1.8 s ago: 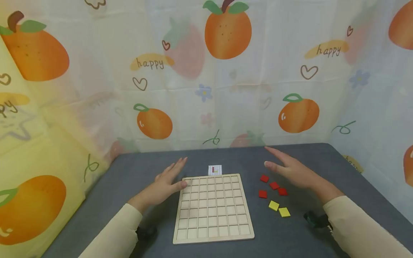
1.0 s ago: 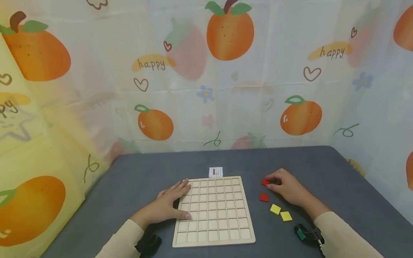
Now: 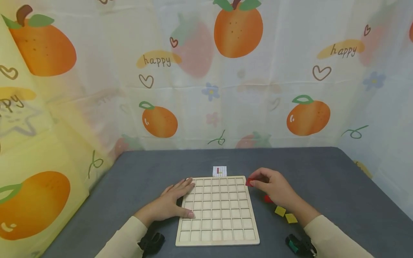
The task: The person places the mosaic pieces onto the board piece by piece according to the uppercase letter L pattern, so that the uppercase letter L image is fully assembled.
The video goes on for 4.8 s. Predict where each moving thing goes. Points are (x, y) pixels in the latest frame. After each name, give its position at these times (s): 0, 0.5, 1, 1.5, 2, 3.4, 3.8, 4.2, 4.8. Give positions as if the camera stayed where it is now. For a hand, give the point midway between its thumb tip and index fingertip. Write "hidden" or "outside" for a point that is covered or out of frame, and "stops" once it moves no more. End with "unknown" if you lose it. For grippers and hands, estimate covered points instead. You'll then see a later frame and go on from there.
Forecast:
red square mosaic tile: (249, 183) (221, 178) (208, 180) (207, 188) stops
right hand: (245, 180) (219, 176) (205, 178) (203, 185) (204, 187) (257, 158) (271, 163) (276, 169) (273, 189)

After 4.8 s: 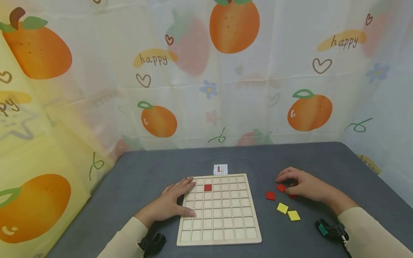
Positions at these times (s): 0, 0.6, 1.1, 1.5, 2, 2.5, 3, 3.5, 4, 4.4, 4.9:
red square mosaic tile: (281, 188) (279, 184) (277, 180) (271, 179) (250, 183) (229, 182) (215, 187) (208, 192) stops
right hand: (274, 186) (273, 183) (271, 178) (266, 176) (246, 180) (225, 180) (212, 184) (205, 189) (205, 192) stops

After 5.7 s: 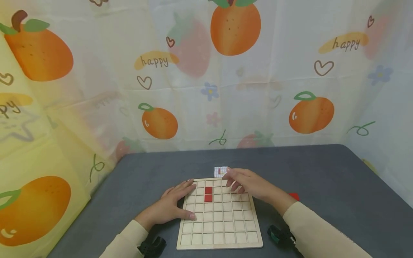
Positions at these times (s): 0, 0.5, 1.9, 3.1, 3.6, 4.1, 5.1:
red square mosaic tile: (294, 196) (294, 196) (295, 196) (290, 190) (279, 188) (258, 191) (215, 195)
right hand: (221, 174) (255, 165) (289, 197) (283, 188) (273, 187) (253, 189) (211, 194)

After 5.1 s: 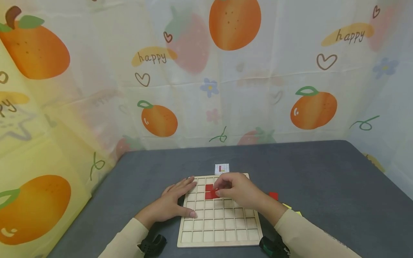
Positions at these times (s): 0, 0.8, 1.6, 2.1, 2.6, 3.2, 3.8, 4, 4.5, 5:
red square mosaic tile: (215, 193) (208, 203) stops
right hand: (211, 192) (204, 199) (205, 204) (201, 198) (215, 172) (249, 166) (271, 172) (267, 185) (268, 196) (269, 195)

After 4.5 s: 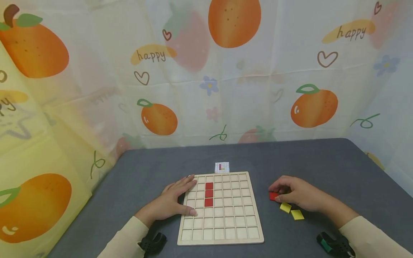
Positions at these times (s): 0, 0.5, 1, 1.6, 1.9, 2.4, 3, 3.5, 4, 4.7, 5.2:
red square mosaic tile: (274, 196) (275, 195) (274, 193) (271, 191) (261, 191) (239, 197) (214, 206) (210, 211) stops
right hand: (268, 194) (269, 194) (269, 191) (264, 189) (255, 188) (233, 195) (210, 202) (204, 207) (205, 209) (201, 210) (214, 185)

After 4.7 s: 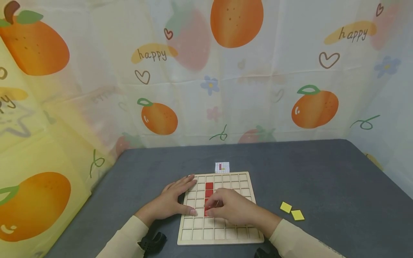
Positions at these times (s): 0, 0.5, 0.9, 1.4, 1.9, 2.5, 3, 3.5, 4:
yellow square mosaic tile: (285, 207) (285, 207) (285, 207) (285, 207) (285, 207) (286, 207) (285, 206) (282, 205) (273, 202)
right hand: (201, 210) (215, 185) (238, 176) (263, 171) (276, 185) (276, 202) (276, 204) (275, 203) (266, 199)

